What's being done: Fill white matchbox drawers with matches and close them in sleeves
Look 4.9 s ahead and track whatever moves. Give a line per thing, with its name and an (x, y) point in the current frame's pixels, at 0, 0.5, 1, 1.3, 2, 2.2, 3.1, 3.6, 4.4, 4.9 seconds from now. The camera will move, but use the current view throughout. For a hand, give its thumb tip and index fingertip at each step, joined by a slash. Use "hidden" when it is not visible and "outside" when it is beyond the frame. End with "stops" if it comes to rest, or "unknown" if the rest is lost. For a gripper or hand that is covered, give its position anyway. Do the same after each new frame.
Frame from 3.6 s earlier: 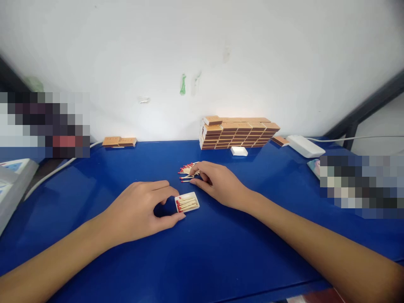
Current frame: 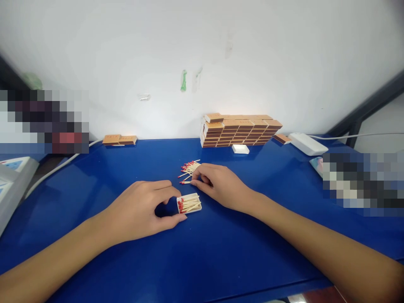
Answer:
red-tipped match: (187, 183) (188, 198) hidden hidden hidden hidden hidden hidden hidden hidden
red-tipped match: hidden hidden hidden hidden hidden hidden (191, 181) (186, 196) hidden hidden
red-tipped match: hidden hidden hidden hidden hidden hidden hidden hidden (189, 177) (183, 197)
right hand: (193, 182)/(197, 184) (195, 193)/(197, 196) (194, 199)/(198, 202) (197, 198)/(200, 200) (192, 195)/(197, 199) (193, 192)/(194, 198) (194, 179)/(198, 183) (191, 195)/(195, 198) (197, 177)/(203, 181) (191, 195)/(195, 198)

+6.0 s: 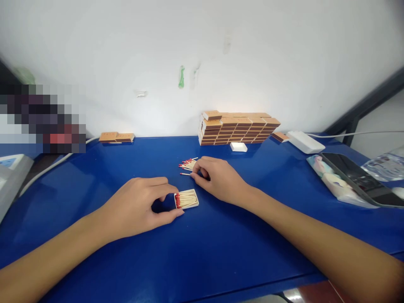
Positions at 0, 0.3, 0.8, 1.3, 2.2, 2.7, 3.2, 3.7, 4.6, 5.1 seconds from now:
red-tipped match: (187, 174) (188, 174) (183, 183) hidden hidden hidden hidden hidden hidden hidden
red-tipped match: hidden hidden hidden hidden (192, 176) (186, 189) hidden hidden hidden hidden
right hand: (195, 175)/(199, 178) (195, 173)/(197, 176) (192, 181)/(193, 185) (195, 175)/(195, 178) (197, 174)/(202, 177) (192, 186)/(197, 189) (193, 196)/(193, 198) (193, 180)/(191, 180) (191, 181)/(190, 184) (193, 179)/(198, 182)

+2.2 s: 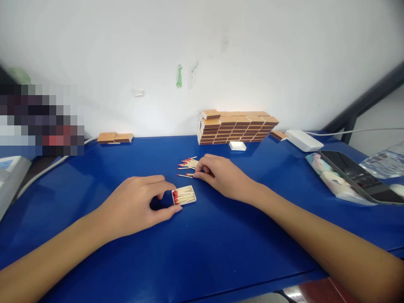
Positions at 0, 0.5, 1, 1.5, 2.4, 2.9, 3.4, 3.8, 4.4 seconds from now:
red-tipped match: (191, 175) (185, 189) hidden hidden hidden hidden hidden hidden hidden
red-tipped match: (184, 176) (184, 176) (184, 176) (184, 176) (184, 179) (185, 181) (183, 193) hidden hidden
right hand: (195, 173)/(201, 176) (190, 185)/(195, 188) (192, 195)/(192, 198) (192, 179)/(189, 179) (189, 180)/(189, 183) (192, 178)/(196, 182) (191, 193)/(193, 197) (188, 196)/(187, 199) (189, 173)/(196, 173)

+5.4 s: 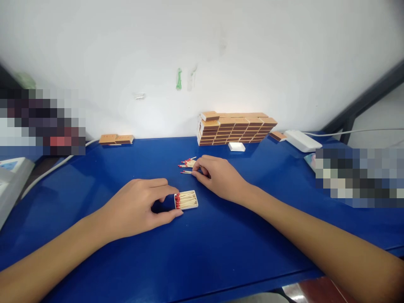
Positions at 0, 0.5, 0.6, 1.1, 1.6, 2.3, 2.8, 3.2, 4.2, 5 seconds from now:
red-tipped match: (189, 173) (189, 178) (189, 178) (191, 180) (188, 184) (184, 196) hidden hidden hidden hidden
red-tipped match: hidden hidden hidden hidden hidden hidden hidden (190, 173) (184, 193) hidden
right hand: (196, 172)/(200, 176) (193, 178)/(196, 177) (192, 178)/(197, 179) (195, 179)/(200, 181) (195, 181)/(199, 185) (192, 194)/(195, 199) (193, 174)/(181, 165) (195, 172)/(199, 175) (191, 189)/(194, 192) (189, 193)/(191, 196)

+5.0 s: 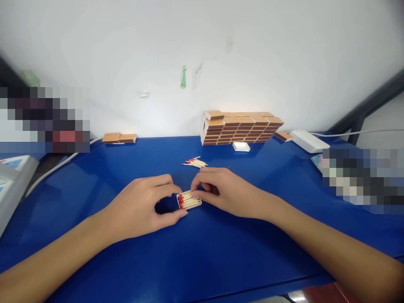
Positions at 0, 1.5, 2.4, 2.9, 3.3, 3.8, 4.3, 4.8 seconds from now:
white matchbox drawer: (189, 200) (194, 186) (197, 169) (198, 170) (197, 175) (201, 176) (202, 180) (203, 183)
orange matchbox sleeve: (128, 138) (130, 146) (175, 171) (178, 172) (177, 173) (180, 177) (182, 180) (183, 181)
left hand: (182, 208)/(182, 200) (127, 148)/(129, 141) (175, 182)/(176, 163) (175, 182)/(176, 164) (175, 182)/(174, 163) (179, 191)/(179, 169) (180, 193)/(182, 172) (180, 194)/(182, 172)
right hand: (194, 194)/(195, 197) (199, 195)/(202, 183) (198, 180)/(209, 172) (197, 182)/(208, 172) (198, 189)/(207, 175) (195, 181)/(195, 173) (195, 177)/(196, 178) (196, 173)/(195, 180)

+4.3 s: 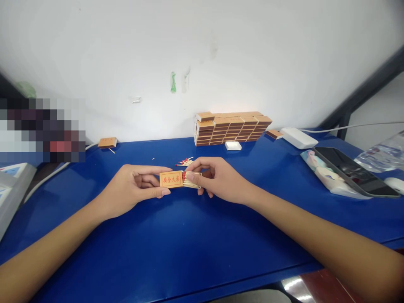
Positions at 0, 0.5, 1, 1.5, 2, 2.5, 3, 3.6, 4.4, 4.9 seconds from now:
white matchbox drawer: (192, 179) (192, 182) (192, 182) (193, 180) (193, 181) (194, 187) (192, 195) (189, 193) (187, 195) (187, 196)
orange matchbox sleeve: (171, 179) (172, 180) (172, 183) (173, 183) (172, 183) (173, 185) (173, 194) (168, 197) (166, 199) (166, 201)
left hand: (171, 192)/(174, 172) (170, 193)/(174, 173) (172, 195)/(176, 176) (173, 195)/(178, 176) (173, 195)/(178, 177) (173, 196)/(179, 179) (171, 204)/(177, 190) (173, 207)/(184, 192) (173, 205)/(183, 196) (174, 206)/(183, 198)
right hand: (184, 176)/(186, 177) (185, 173)/(186, 179) (185, 179)/(185, 179) (185, 184)/(185, 180) (187, 179)/(186, 180) (188, 180)/(190, 183) (189, 197)/(187, 186) (191, 200)/(185, 197) (191, 195)/(194, 197) (189, 195)/(196, 198)

